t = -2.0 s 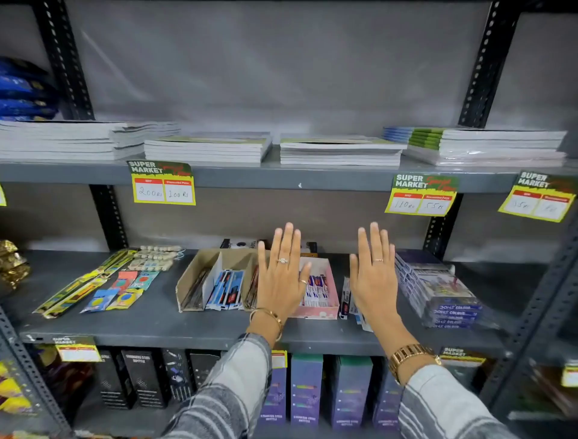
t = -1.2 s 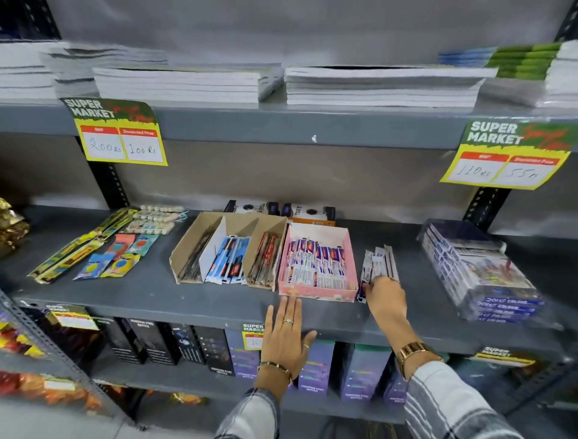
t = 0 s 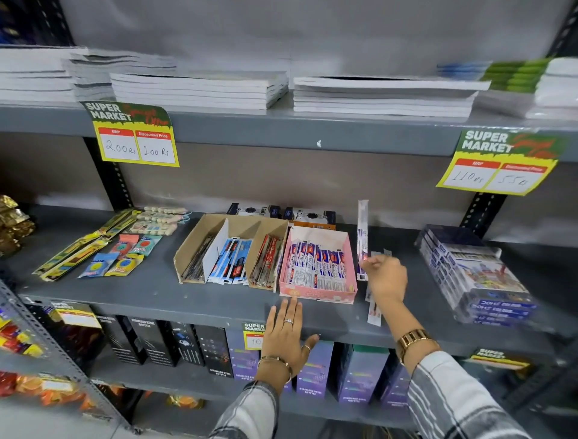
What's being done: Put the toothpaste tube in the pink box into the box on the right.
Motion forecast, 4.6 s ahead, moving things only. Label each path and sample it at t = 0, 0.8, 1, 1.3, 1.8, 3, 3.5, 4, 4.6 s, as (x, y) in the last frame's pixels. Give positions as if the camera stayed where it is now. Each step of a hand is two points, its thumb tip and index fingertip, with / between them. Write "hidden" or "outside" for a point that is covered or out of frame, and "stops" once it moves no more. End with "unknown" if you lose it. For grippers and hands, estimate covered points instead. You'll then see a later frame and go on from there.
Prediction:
white and purple slim packet: (362, 240) (331, 245) (336, 266) (335, 267) hidden hidden hidden hidden hidden
white and purple slim packet: hidden hidden hidden hidden (373, 286) (382, 287) (381, 270) (366, 241) (333, 251)
left hand: (318, 323)/(299, 326) (308, 332)/(285, 299) (310, 338)/(293, 338) (308, 326)/(293, 329) (312, 330)/(292, 325) (326, 349)/(308, 315) (318, 336)/(309, 301) (316, 330)/(306, 301) (296, 325)/(294, 296)
right hand: (366, 261)/(365, 262) (331, 265)/(336, 264) (328, 272)/(342, 270) (330, 272)/(345, 266) (376, 273)/(381, 272) (381, 297)/(390, 295) (390, 289)/(388, 282) (369, 262)/(368, 258) (338, 261)/(339, 260)

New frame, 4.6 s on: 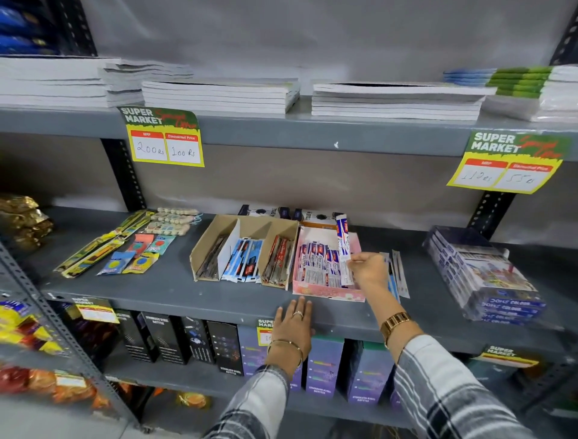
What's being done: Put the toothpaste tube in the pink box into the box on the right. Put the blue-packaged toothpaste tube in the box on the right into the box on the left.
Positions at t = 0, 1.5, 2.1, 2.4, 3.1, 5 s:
light blue slim packet: hidden (384, 271) (384, 271) (382, 271) (371, 234) (235, 257)
left hand: (308, 322)/(306, 293) (327, 323)/(316, 292) (325, 324)/(316, 292) (324, 323)/(316, 292) (320, 328)/(315, 292) (246, 303)/(229, 301)
right hand: (349, 260)/(349, 259) (385, 281)/(388, 280) (385, 278)/(387, 270) (385, 280)/(388, 274) (375, 259)/(368, 252) (243, 258)/(237, 261)

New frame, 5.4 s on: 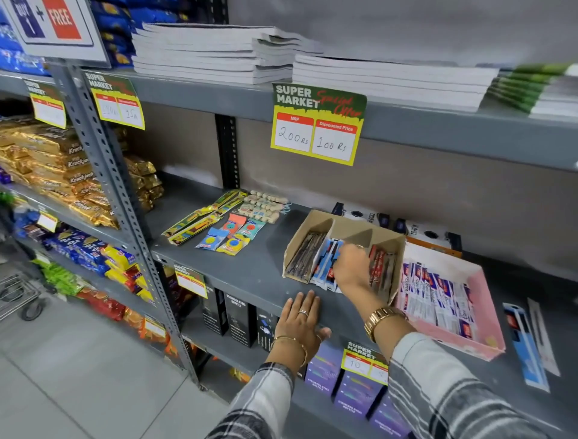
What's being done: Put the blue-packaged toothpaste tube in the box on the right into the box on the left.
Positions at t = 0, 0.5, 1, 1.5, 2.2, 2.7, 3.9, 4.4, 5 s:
light blue slim packet: (522, 345) (522, 345) (522, 345) (529, 338) (532, 334) (536, 291) (340, 255) (333, 265) (336, 266)
left hand: (328, 338)/(313, 336) (346, 331)/(326, 294) (453, 401)/(420, 336) (454, 404)/(423, 336) (453, 406)/(423, 337) (464, 409)/(416, 335) (334, 322)/(314, 296) (335, 329)/(314, 296) (329, 333)/(315, 296)
right hand: (350, 257)/(344, 251) (425, 282)/(426, 268) (542, 344)/(538, 325) (540, 369)/(552, 353) (545, 364)/(549, 366) (524, 320)/(522, 324) (349, 258)/(344, 259) (339, 270)/(345, 264) (362, 251)/(351, 241)

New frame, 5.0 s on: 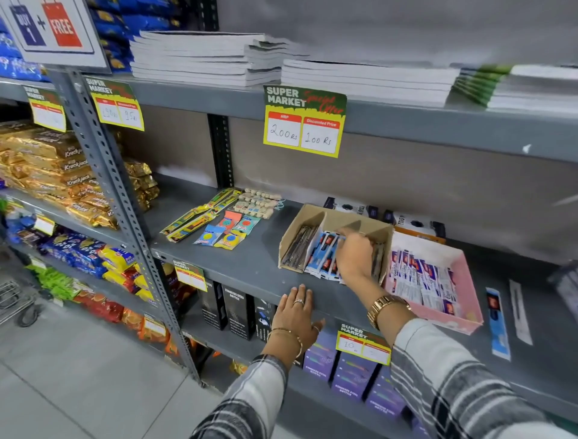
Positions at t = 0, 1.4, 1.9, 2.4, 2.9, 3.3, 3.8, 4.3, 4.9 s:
light blue slim packet: (498, 323) (500, 318) (500, 294) (462, 246) (373, 228) (334, 239) (319, 250) (321, 252) hidden
left hand: (323, 317)/(309, 284) (426, 357)/(411, 309) (423, 363)/(410, 313) (399, 355)/(394, 313) (334, 321)/(324, 287) (324, 319)/(312, 284) (324, 324)/(313, 286) (321, 326)/(313, 286) (367, 336)/(341, 313)
right hand: (351, 239)/(341, 231) (508, 332)/(518, 331) (499, 311)/(501, 314) (455, 266)/(456, 269) (373, 243)/(369, 245) (342, 244)/(343, 243) (326, 252)/(324, 253) (336, 237)/(334, 237) (412, 261)/(415, 257)

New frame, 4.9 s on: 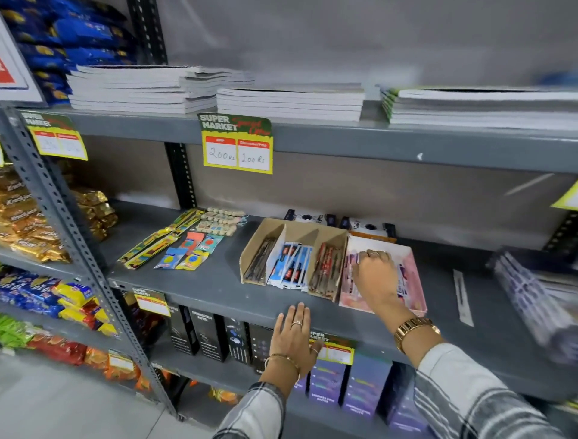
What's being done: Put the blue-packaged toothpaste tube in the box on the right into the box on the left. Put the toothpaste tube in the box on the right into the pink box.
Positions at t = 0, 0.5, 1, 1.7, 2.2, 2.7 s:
white and purple slim packet: (462, 297) (462, 297) (452, 291) (447, 261) (425, 250) (401, 284)
left hand: (327, 339)/(304, 320) (389, 344)/(350, 325) (379, 346)/(357, 307) stops
right hand: (363, 262)/(366, 258) (464, 303)/(470, 301) (469, 313)/(468, 310) (472, 295)/(459, 283) (444, 280)/(434, 272) (406, 284)/(410, 283)

